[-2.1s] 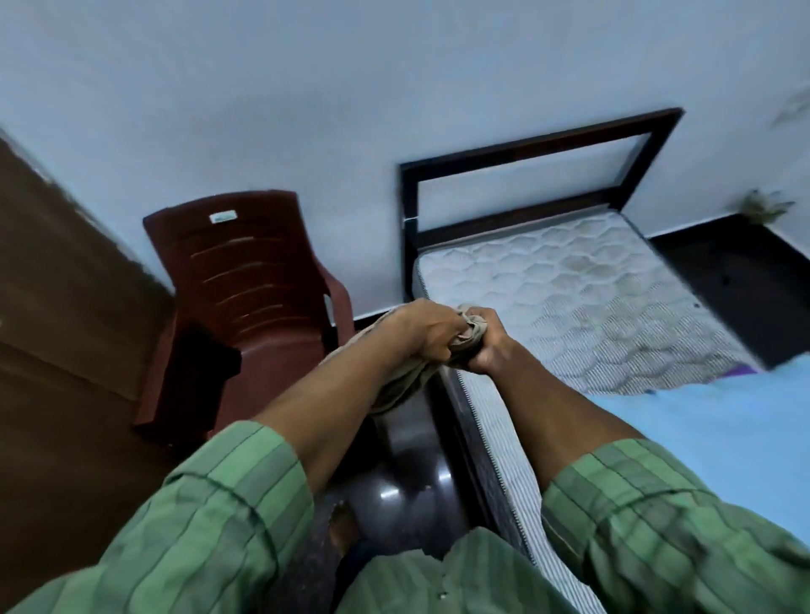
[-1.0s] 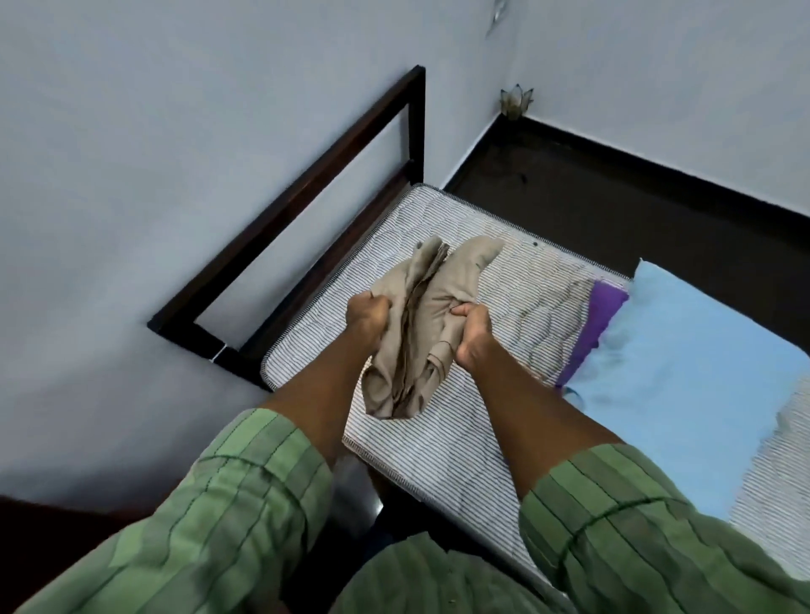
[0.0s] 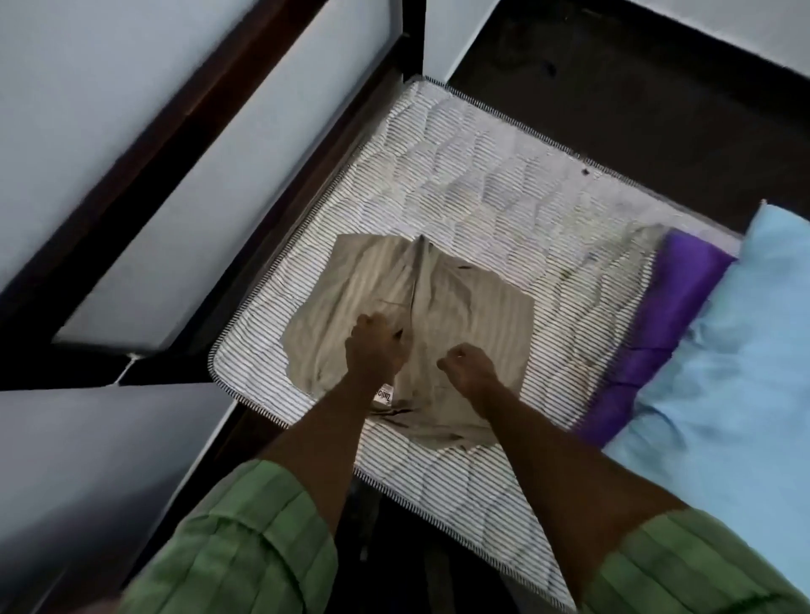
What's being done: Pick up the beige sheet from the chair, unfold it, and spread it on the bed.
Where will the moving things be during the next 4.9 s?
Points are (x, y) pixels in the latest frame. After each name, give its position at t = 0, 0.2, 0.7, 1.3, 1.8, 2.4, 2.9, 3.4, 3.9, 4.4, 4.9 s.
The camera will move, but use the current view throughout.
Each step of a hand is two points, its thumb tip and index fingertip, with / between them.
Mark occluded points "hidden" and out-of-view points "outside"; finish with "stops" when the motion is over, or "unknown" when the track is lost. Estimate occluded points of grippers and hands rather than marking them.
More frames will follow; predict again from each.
beige sheet: (415, 335) (409, 337) (406, 334) (414, 334) (431, 348) (479, 336) (657, 336) (762, 230) outside hidden hidden
left hand: (403, 335)/(381, 325) (402, 330)/(367, 304) (428, 363)/(423, 359) (441, 367)/(444, 370) (412, 331)/(384, 319) (448, 262)/(439, 249) (720, 397)/(686, 301) outside unknown
right hand: (438, 363)/(445, 365) (406, 331)/(425, 320) (434, 313)/(440, 316) (442, 334)/(465, 329) (464, 357)/(478, 344) (556, 351)/(557, 342) outside/(793, 260) outside unknown

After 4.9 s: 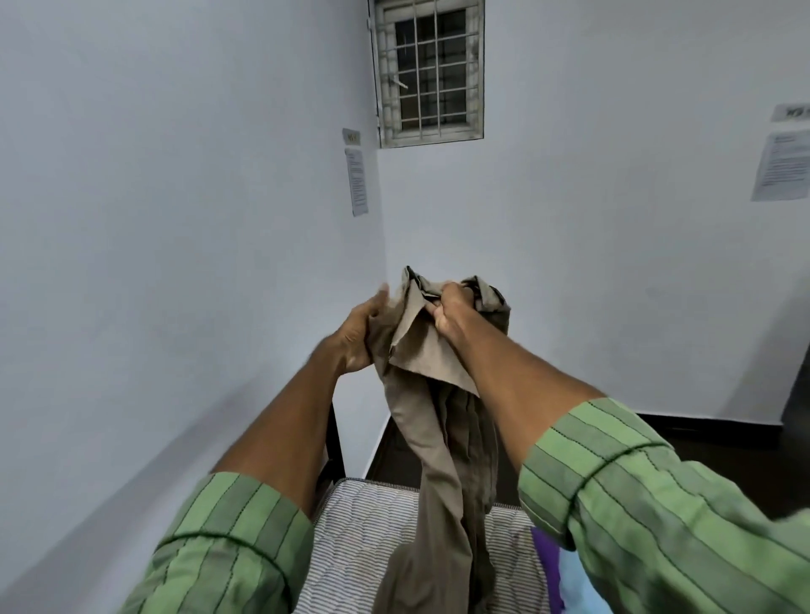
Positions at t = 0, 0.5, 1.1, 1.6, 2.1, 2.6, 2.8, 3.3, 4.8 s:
beige sheet: (440, 430) (427, 444) (415, 470) (410, 481) (422, 460) (403, 491) (410, 491) (405, 499) (414, 504)
left hand: (401, 292)/(418, 319) (379, 323)/(392, 335) (364, 335)/(370, 335) (349, 365)/(342, 344) (325, 319)/(331, 317) (413, 343)/(394, 351) (401, 358)/(390, 366) (392, 355)/(384, 366) (380, 381)/(367, 374)
right hand: (436, 302)/(438, 289) (444, 279)/(453, 304) (428, 359)/(415, 351) (446, 350)/(450, 348) (475, 305)/(479, 316) (421, 329)/(413, 324) (412, 330)/(407, 324) (415, 340)/(402, 338) (408, 348)/(402, 351)

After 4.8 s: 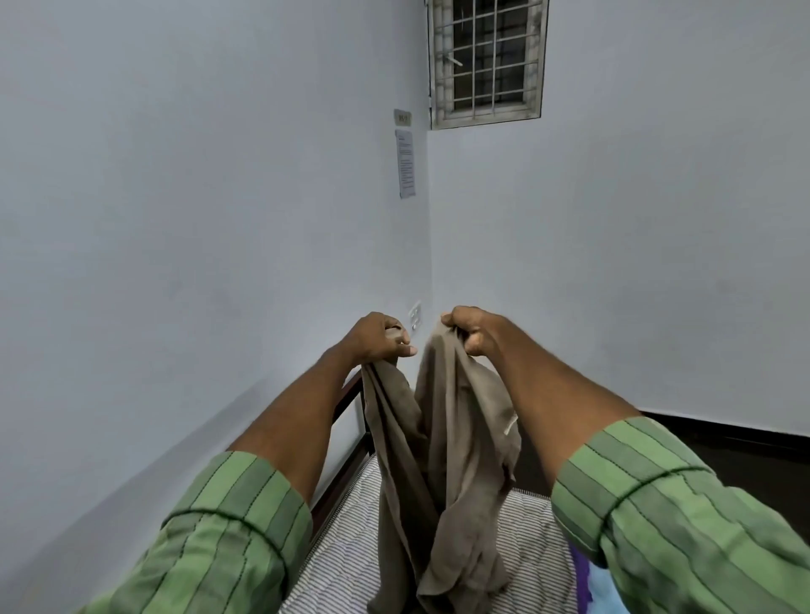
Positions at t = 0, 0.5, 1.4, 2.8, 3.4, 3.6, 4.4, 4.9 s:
beige sheet: (443, 475) (439, 478) (407, 496) (394, 444) (420, 444) (435, 443) (428, 469) (403, 467)
left hand: (417, 356)/(405, 349) (438, 316)/(421, 341) (399, 335)/(385, 345) (311, 276)/(305, 302) (340, 302)/(341, 295) (293, 287)/(299, 282) (324, 315)/(325, 310) (391, 306)/(384, 285)
right hand: (446, 327)/(440, 329) (444, 310)/(439, 303) (408, 329)/(398, 331) (439, 343)/(464, 335) (420, 338)/(433, 311) (501, 308)/(497, 303) (416, 290)/(421, 311) (384, 303)/(400, 307)

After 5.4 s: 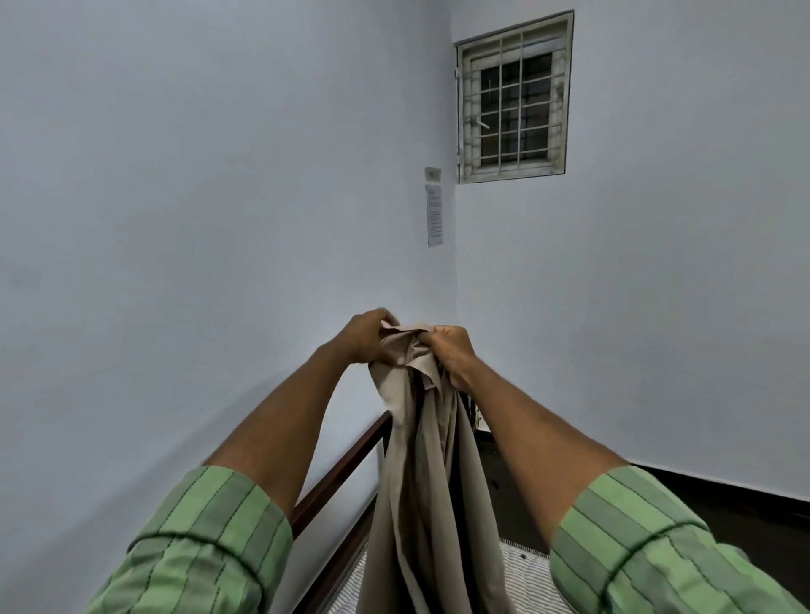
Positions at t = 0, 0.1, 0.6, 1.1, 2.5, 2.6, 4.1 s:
beige sheet: (430, 487) (436, 485) (434, 496) (453, 478) (456, 490) (458, 493) (432, 491)
left hand: (403, 361)/(392, 338) (390, 351)/(373, 350) (406, 331)/(407, 327) (361, 390)/(366, 396) (386, 331)/(385, 349) (398, 326)/(391, 346) (421, 284)/(422, 297)
right hand: (414, 338)/(424, 344) (425, 334)/(431, 343) (419, 338)/(413, 345) (485, 277)/(482, 281) (466, 334)/(464, 342) (456, 337)/(455, 348) (428, 338)/(431, 336)

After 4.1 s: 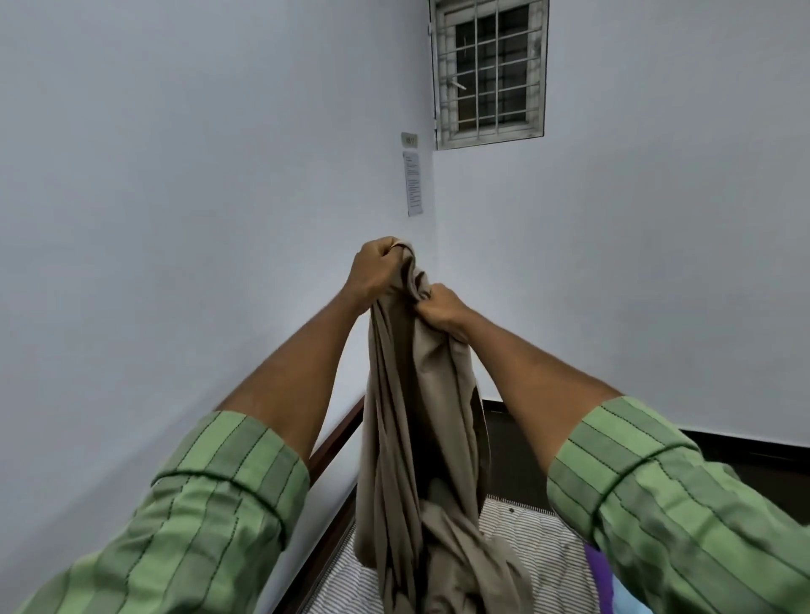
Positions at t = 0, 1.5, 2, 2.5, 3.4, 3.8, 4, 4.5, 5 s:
beige sheet: (424, 456) (442, 475) (456, 444) (462, 470) (477, 453) (469, 434) (462, 452) (465, 433) (466, 449)
left hand: (404, 251)/(405, 265) (399, 283)/(398, 296) (374, 366)/(365, 367) (400, 271)/(410, 283) (449, 311)/(442, 311) (374, 276)/(380, 278) (418, 257)/(427, 261) (407, 361)/(386, 356) (422, 266)/(427, 274)
right hand: (414, 307)/(416, 305) (399, 318)/(402, 295) (492, 214)/(475, 233) (414, 297)/(417, 291) (452, 272)/(461, 275) (472, 272)/(477, 270) (420, 296)/(427, 270) (485, 233)/(483, 220) (428, 292)/(436, 293)

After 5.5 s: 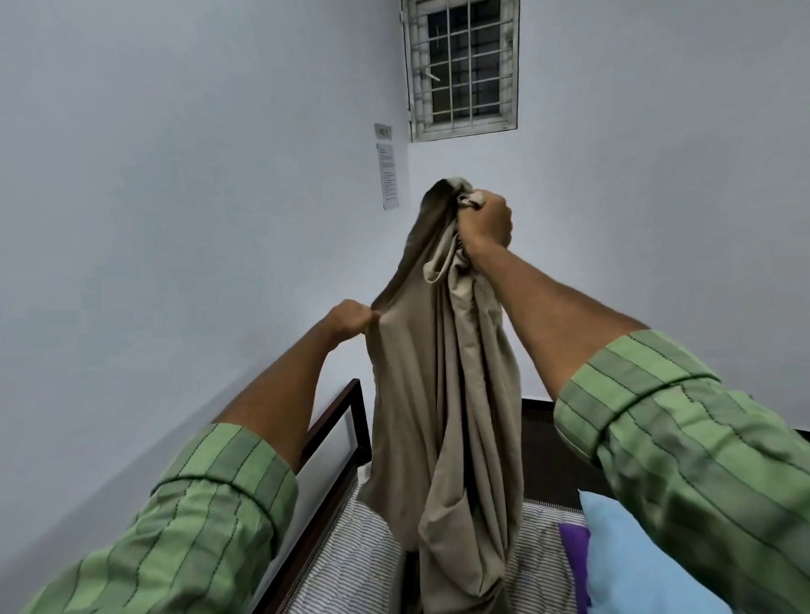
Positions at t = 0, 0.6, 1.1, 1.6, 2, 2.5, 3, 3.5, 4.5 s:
beige sheet: (445, 405) (401, 435) (403, 432) (400, 431) (396, 440) (414, 430) (410, 416) (415, 410) (444, 574)
left hand: (372, 318)/(365, 334) (404, 236)/(400, 241) (300, 308)/(304, 307) (278, 311)/(276, 314) (346, 266)/(350, 274) (347, 311)/(332, 311) (348, 239)/(324, 237) (290, 293)/(287, 294) (443, 601)/(418, 537)
right hand: (466, 209)/(460, 212) (398, 262)/(410, 264) (441, 261)/(449, 253) (483, 261)/(476, 252) (398, 302)/(427, 285) (437, 246)/(435, 252) (443, 261)/(438, 249) (466, 255)/(466, 244) (437, 550)/(432, 549)

